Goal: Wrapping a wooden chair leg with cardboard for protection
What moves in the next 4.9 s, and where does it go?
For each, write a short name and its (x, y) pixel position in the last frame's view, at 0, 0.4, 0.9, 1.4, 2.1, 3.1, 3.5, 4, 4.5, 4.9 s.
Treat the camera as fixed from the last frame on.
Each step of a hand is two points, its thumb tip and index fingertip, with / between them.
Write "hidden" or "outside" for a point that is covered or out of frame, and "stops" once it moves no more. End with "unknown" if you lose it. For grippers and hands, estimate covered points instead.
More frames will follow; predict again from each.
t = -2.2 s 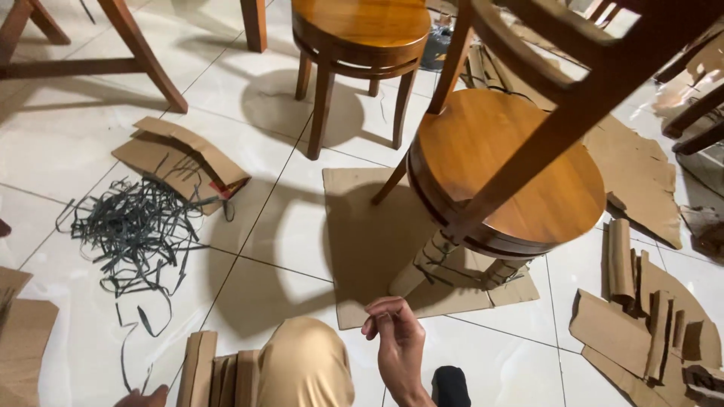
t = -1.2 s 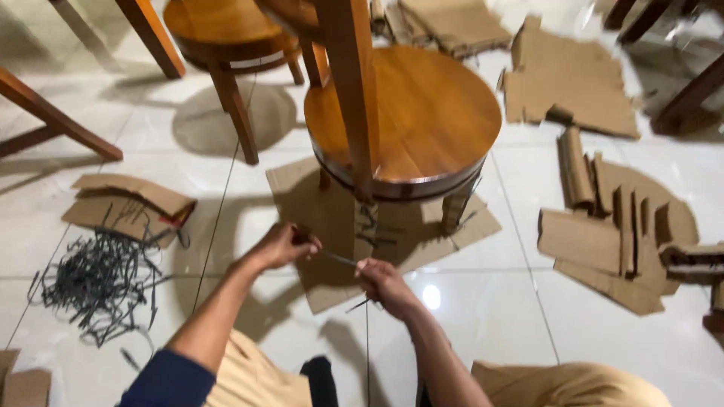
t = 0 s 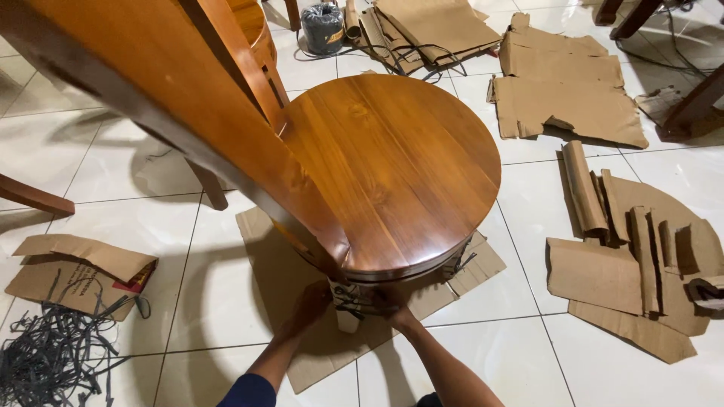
black plastic tie string: (351, 306) (360, 336) (365, 363) (367, 342) (369, 344) (368, 337) (366, 337) (363, 340) stops
left hand: (335, 285)/(334, 292) (340, 334)/(342, 321) (358, 354)/(358, 355) (363, 343)/(365, 341) (367, 347)/(371, 349) (365, 341)/(365, 336) (358, 338)/(363, 346) (357, 340)/(360, 351) (361, 347)/(364, 348) (348, 344)/(347, 350)
right hand: (386, 289)/(374, 290) (385, 350)/(381, 337) (381, 362)/(375, 360) (367, 363)/(363, 363) (377, 360)/(373, 357) (376, 344)/(376, 345) (379, 345)/(371, 349) (364, 349)/(360, 357) (378, 343)/(370, 342) (395, 337)/(392, 331)

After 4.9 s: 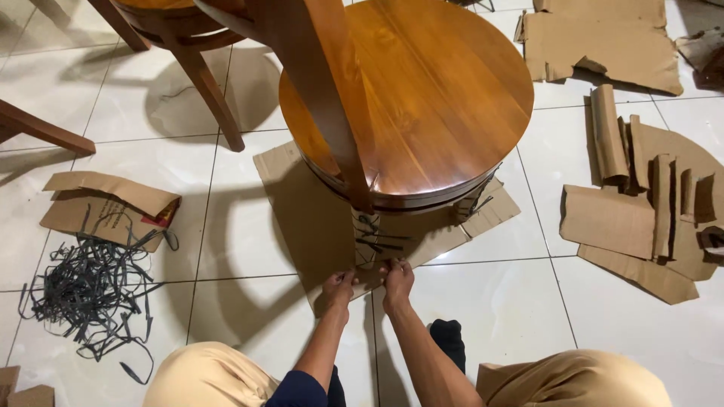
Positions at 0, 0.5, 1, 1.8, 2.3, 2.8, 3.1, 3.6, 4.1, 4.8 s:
black plastic tie string: (369, 269) (368, 255) (370, 252) (366, 254) (366, 262) (369, 263) (374, 260) (374, 261) (372, 261) (369, 253)
left hand: (352, 270)/(350, 275) (340, 267)/(335, 271) (351, 268)/(352, 275) (366, 257)/(363, 262) (366, 256)/(367, 254) (370, 261)/(359, 260) (370, 263)/(360, 262) (360, 267)/(363, 271) (361, 268)/(363, 277) (354, 266)/(354, 267)
right hand: (395, 263)/(393, 258) (403, 257)/(405, 252) (409, 240)/(405, 236) (376, 267)/(384, 272) (378, 268)/(371, 267) (376, 270)/(384, 270) (378, 268)/(378, 271) (376, 264)/(372, 266) (374, 265)/(370, 265) (380, 260)/(385, 261)

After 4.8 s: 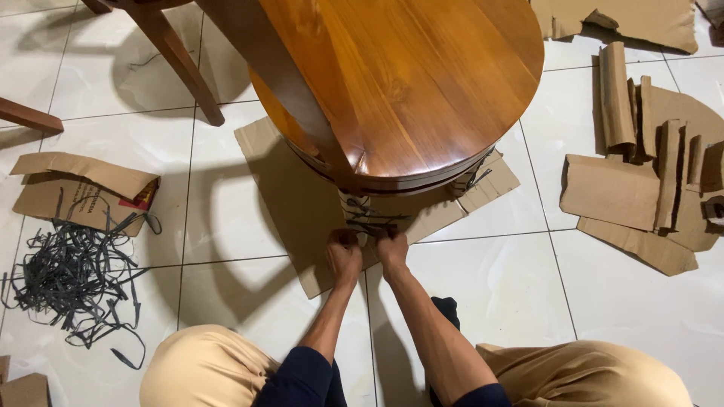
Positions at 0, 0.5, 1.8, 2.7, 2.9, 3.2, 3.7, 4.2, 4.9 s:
left hand: (351, 240)/(351, 242) (352, 241)/(350, 237) (187, 312)/(175, 321) (202, 309)/(186, 318) (191, 316)/(179, 327) (194, 314)/(185, 326) (194, 310)/(188, 318) (197, 312)/(180, 317) (208, 306)/(188, 310)
right hand: (378, 234)/(384, 234) (392, 240)/(386, 243) (271, 317)/(264, 309) (281, 316)/(273, 312) (281, 315)/(273, 311) (283, 311)/(276, 308) (293, 305)/(289, 304) (301, 304)/(294, 303) (307, 307)/(301, 307)

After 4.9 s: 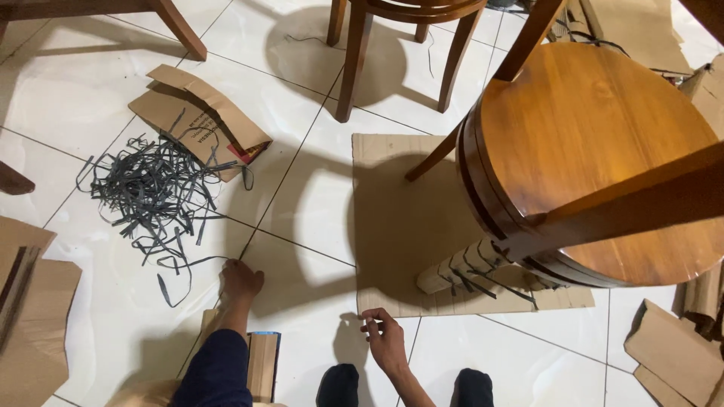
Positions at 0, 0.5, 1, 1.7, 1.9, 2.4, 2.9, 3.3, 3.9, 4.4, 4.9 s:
black plastic tie string: (210, 259) (315, 276) (410, 303) (418, 297) (418, 294) (411, 294) (415, 287) (420, 288) (414, 302) (420, 299) (426, 298)
left hand: (256, 272)/(235, 266) (351, 279)/(347, 285) (400, 285)/(401, 280) (408, 277)/(408, 272) (408, 277)/(408, 265) (412, 276)/(407, 273) (398, 265)/(393, 270) (405, 288)/(397, 285) (405, 309)/(404, 308) (408, 304)/(409, 304) (412, 311)/(414, 310)
right hand: (370, 323)/(362, 320) (380, 310)/(381, 289) (425, 302)/(411, 300) (430, 288)/(439, 273) (431, 287)/(438, 270) (415, 293)/(424, 276) (428, 295)/(428, 295) (433, 301)/(427, 299) (421, 304)/(415, 301) (426, 305)/(426, 304) (429, 304)/(422, 304)

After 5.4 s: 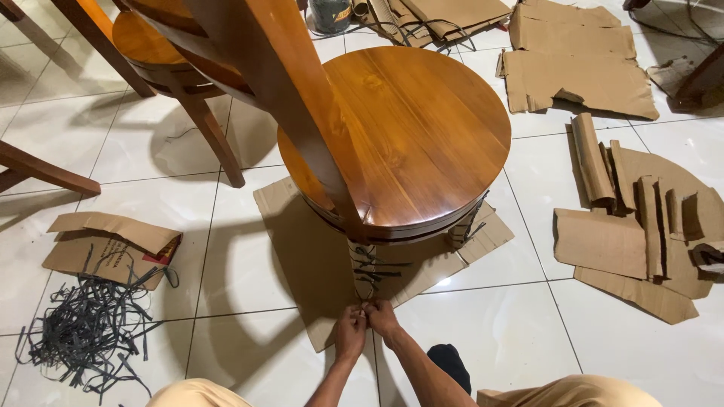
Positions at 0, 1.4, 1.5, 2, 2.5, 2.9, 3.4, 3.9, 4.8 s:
black plastic tie string: (364, 306) (366, 309) (366, 309) (369, 309) (367, 296) (368, 302) (366, 322) (360, 312) (370, 295)
left hand: (362, 315)/(360, 309) (359, 316)/(362, 316) (361, 314)/(362, 314) (358, 308)/(365, 308) (360, 315)/(364, 308) (362, 315)/(365, 307) (355, 324)/(355, 331) (338, 322)/(340, 321) (367, 304)/(360, 304)
right hand: (366, 306)/(360, 308) (376, 314)/(370, 307) (374, 311)/(371, 307) (370, 310)/(374, 315) (369, 311)/(368, 305) (369, 307)/(371, 305) (374, 322)/(378, 318) (382, 301)/(386, 298) (387, 293)/(380, 294)

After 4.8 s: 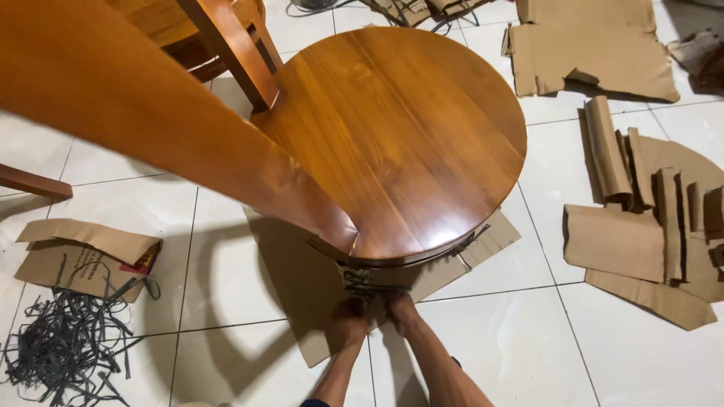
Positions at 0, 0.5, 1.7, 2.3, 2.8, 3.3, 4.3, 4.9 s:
black plastic tie string: (369, 296) (372, 303) (369, 300) (366, 300) (370, 305) stops
left hand: (365, 305)/(359, 304) (364, 293)/(366, 307) (365, 301)/(366, 296) (363, 305)/(361, 299) (367, 302)/(358, 302) (365, 310)/(356, 308) (356, 316)/(357, 321) (360, 315)/(351, 324)
right hand: (386, 295)/(379, 297) (380, 314)/(376, 318) (377, 309)/(376, 298) (369, 303)/(371, 299) (373, 300)/(373, 309) (371, 316)/(375, 314) (369, 314)/(369, 310) (372, 314)/(370, 309)

